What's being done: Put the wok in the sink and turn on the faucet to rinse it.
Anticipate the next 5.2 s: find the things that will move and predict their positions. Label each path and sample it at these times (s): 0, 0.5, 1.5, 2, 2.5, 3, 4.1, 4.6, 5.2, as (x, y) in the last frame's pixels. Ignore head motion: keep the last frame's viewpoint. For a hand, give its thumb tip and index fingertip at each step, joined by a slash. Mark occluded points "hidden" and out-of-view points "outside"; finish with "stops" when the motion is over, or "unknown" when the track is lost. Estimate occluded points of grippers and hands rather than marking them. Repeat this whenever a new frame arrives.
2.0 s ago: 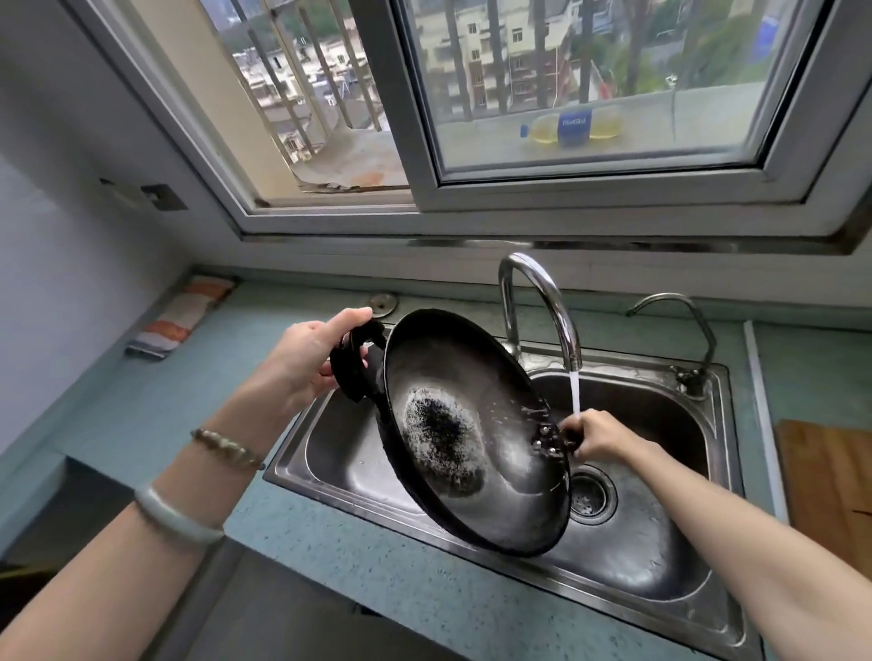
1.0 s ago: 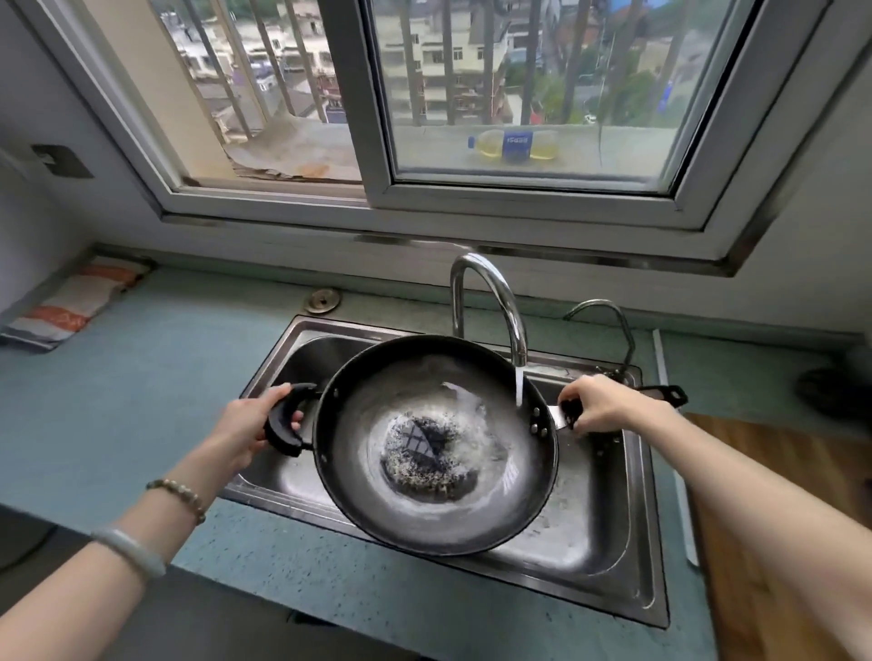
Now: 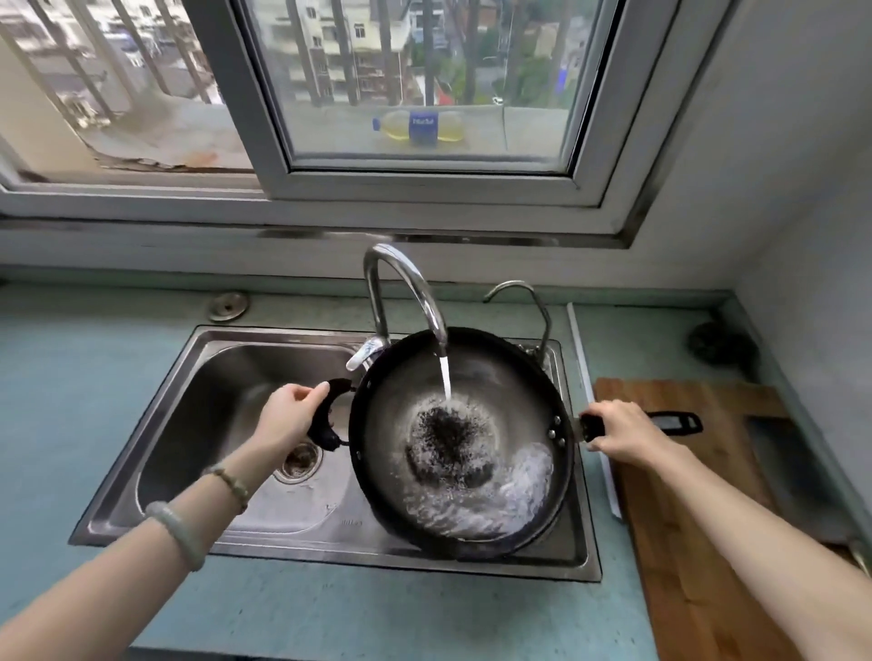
black wok with two handles: (461, 443) (477, 479) (458, 460) (461, 457) (461, 437) (461, 426) (465, 413) (485, 440) (552, 443)
left hand: (328, 381)/(326, 404) (346, 445)/(343, 451) (322, 426)/(344, 445) (319, 432)/(331, 445) (324, 414)/(342, 432) (329, 408)/(340, 422) (353, 371)/(363, 413) (381, 392)/(390, 427) (431, 351)/(438, 385)
right hand: (586, 450)/(582, 420) (632, 463)/(613, 438) (597, 459)/(585, 460) (592, 459)/(585, 455) (592, 441)/(579, 428) (589, 426)/(577, 411) (595, 405)/(588, 396) (632, 434)/(629, 427) (757, 494)/(761, 487)

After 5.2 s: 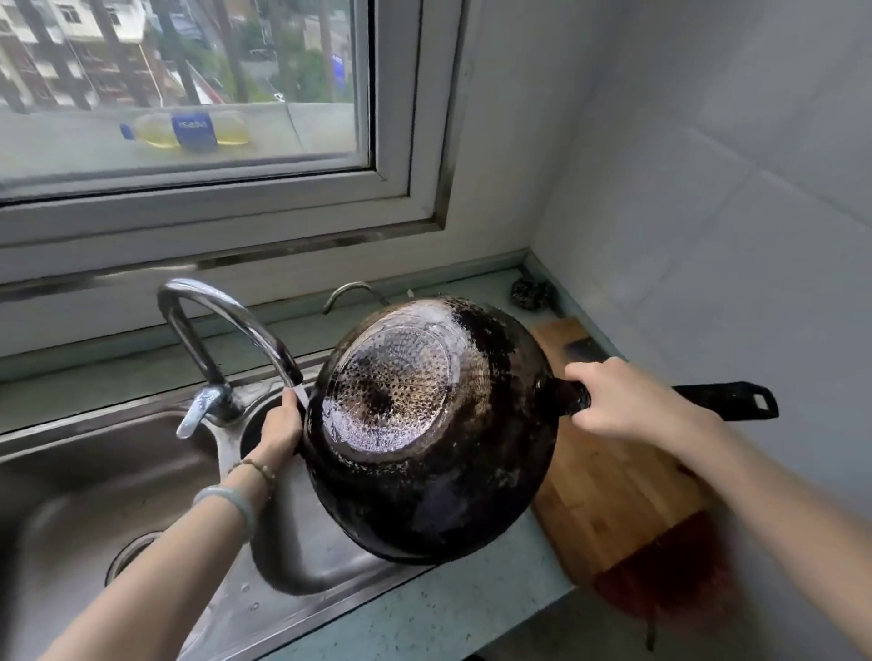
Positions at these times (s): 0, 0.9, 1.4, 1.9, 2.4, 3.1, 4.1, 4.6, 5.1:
black wok with two handles: (431, 429) (439, 437) (360, 468) (268, 507) (214, 514) (209, 516) (311, 496) (366, 458) (342, 436)
left hand: (281, 381)/(302, 413) (302, 383)/(318, 419) (183, 457)/(214, 512) (15, 572)/(68, 628) outside outside (106, 541)/(151, 581) (221, 490)/(233, 505) (192, 480)/(208, 502)
right hand: (589, 408)/(590, 402) (598, 422)/(595, 415) (485, 415)/(474, 414) (392, 415)/(372, 419) (340, 429)/(326, 427) (335, 432)/(335, 429) (426, 410)/(423, 408) (479, 403)/(464, 400) (458, 401)/(433, 403)

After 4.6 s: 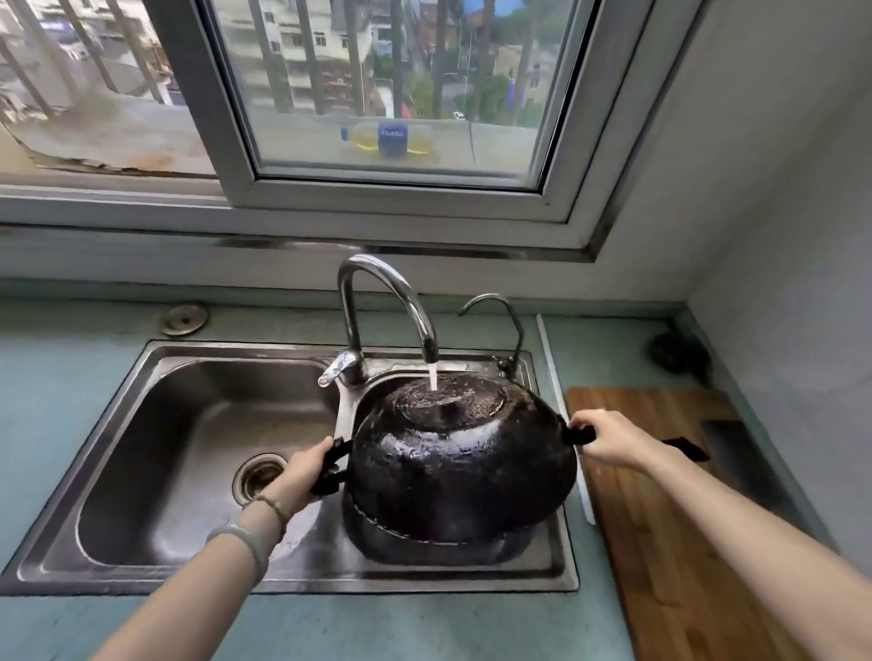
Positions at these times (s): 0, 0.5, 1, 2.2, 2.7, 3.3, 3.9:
black wok with two handles: (459, 459) (442, 428) (443, 433) (446, 451) (445, 401) (443, 403) (433, 409)
left hand: (335, 439)/(340, 456) (317, 423)/(323, 445) (322, 403)/(329, 434) (319, 447)/(324, 463) (313, 443)/(329, 448) (327, 441)/(336, 450) (316, 463)/(327, 466)
right hand: (586, 448)/(571, 439) (563, 438)/(536, 431) (562, 429)/(550, 414) (567, 449)/(536, 445) (558, 423)/(540, 426) (552, 421)/(547, 427) (551, 413)/(533, 414)

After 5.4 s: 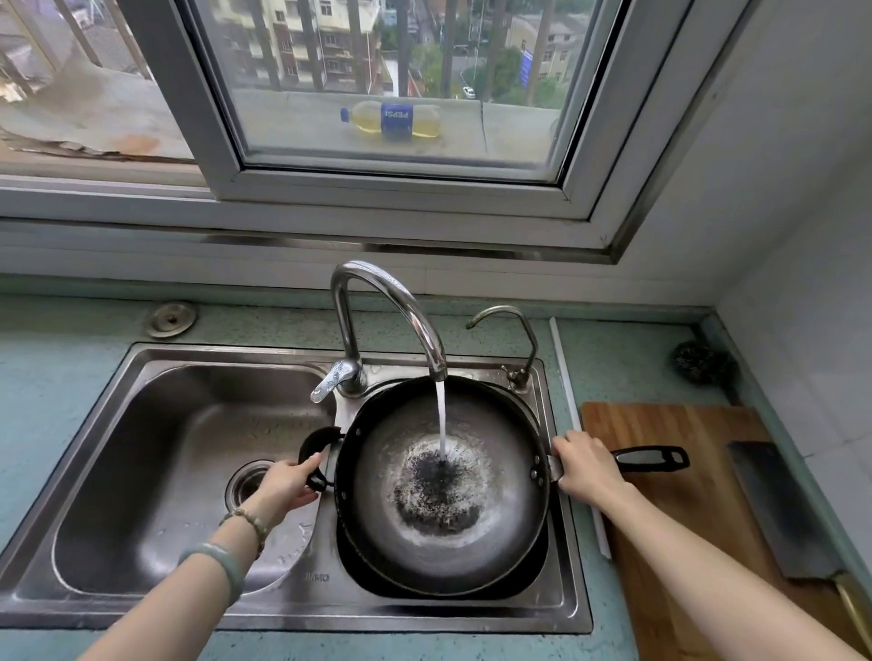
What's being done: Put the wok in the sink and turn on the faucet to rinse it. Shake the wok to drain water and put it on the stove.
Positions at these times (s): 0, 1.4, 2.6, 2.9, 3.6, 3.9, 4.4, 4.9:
black wok with two handles: (443, 485) (443, 489) (443, 489) (443, 489) (442, 487) (444, 495) (454, 482) (438, 508)
chrome gooseneck faucet: (384, 279) (379, 275) (384, 247) (384, 247) (394, 245) stops
left hand: (320, 454)/(314, 472) (335, 440)/(319, 388) (334, 447)/(320, 392) (334, 448)/(320, 392) (318, 455)/(316, 473) (306, 464)/(307, 482) (301, 480)/(308, 490) (289, 427)/(282, 448)
right hand: (559, 463)/(559, 452) (415, 345)/(423, 335) (465, 278)/(443, 270) (460, 280)/(451, 252) (595, 518)/(583, 481) (586, 477)/(576, 457) (620, 429)/(599, 415) (585, 524)/(573, 483)

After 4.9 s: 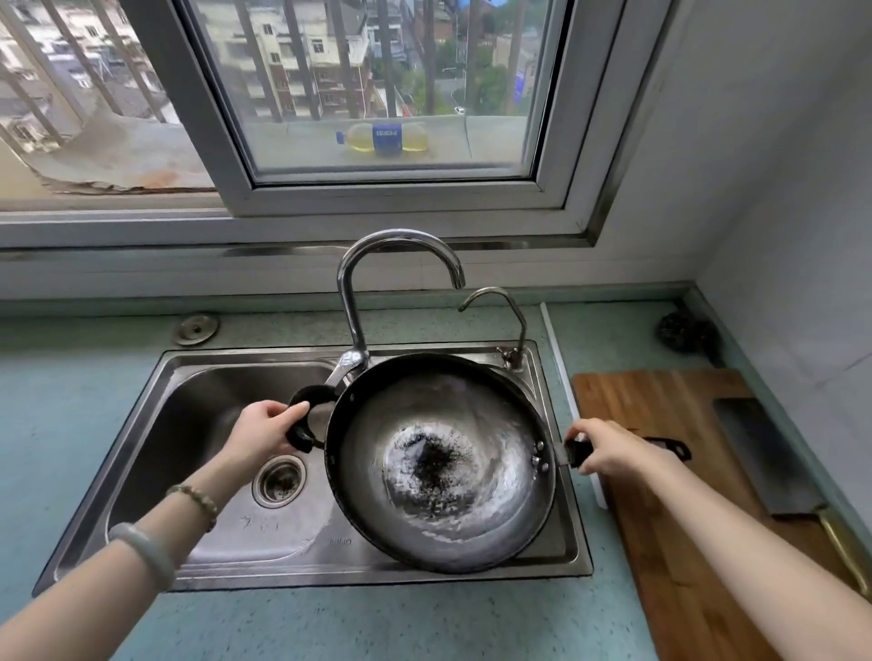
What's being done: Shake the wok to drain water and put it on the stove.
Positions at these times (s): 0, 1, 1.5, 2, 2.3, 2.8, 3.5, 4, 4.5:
black wok with two handles: (441, 462) (440, 462) (441, 440) (444, 458) (439, 439) (435, 454) (432, 435) (431, 410) (422, 372)
left hand: (307, 404)/(301, 423) (301, 430)/(299, 447) (303, 395)/(301, 399) (301, 443)/(301, 458) (297, 403)/(300, 413) (293, 428)/(291, 446) (293, 390)/(292, 401) (288, 410)/(291, 411) (272, 397)/(271, 379)
right hand: (578, 476)/(566, 442) (585, 446)/(565, 415) (585, 453)/(570, 420) (587, 424)/(566, 396) (584, 446)/(569, 412) (582, 426)/(561, 399) (577, 434)/(560, 405) (586, 375)/(569, 353) (581, 357)/(567, 332)

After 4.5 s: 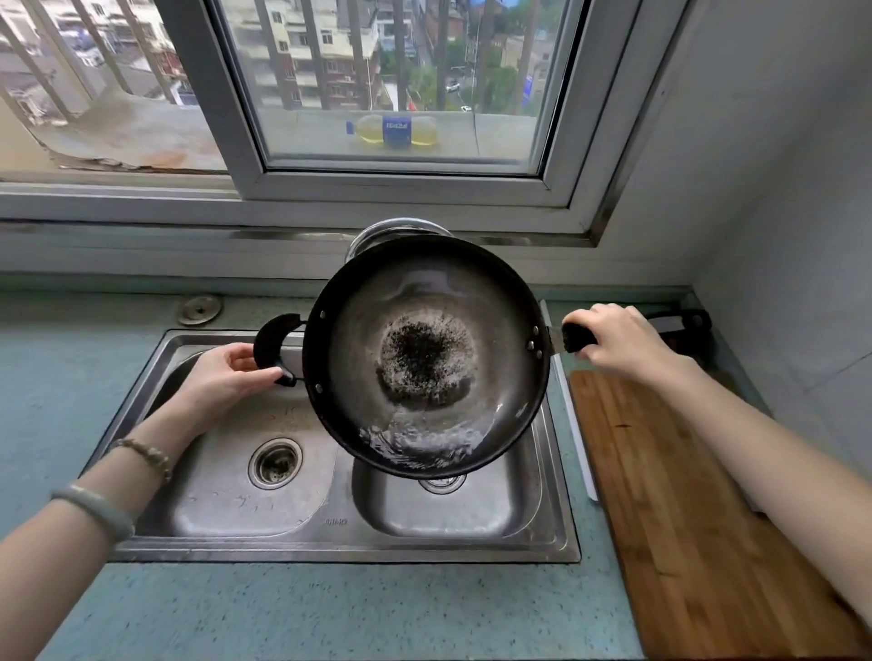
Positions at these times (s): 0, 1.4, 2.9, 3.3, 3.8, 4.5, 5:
black wok with two handles: (426, 357) (440, 326) (444, 366) (447, 380) (452, 376) (451, 358) (447, 381)
left hand: (278, 376)/(277, 358) (297, 379)/(267, 360) (307, 422)/(297, 398) (305, 431)/(296, 411) (308, 426)/(291, 407) (288, 402)/(277, 388) (302, 434)/(287, 416)
right hand: (580, 351)/(567, 326) (583, 374)/(591, 351) (581, 404)/(598, 383) (581, 428)/(601, 409) (593, 419)/(608, 399) (603, 398)/(624, 385) (583, 427)/(603, 409)

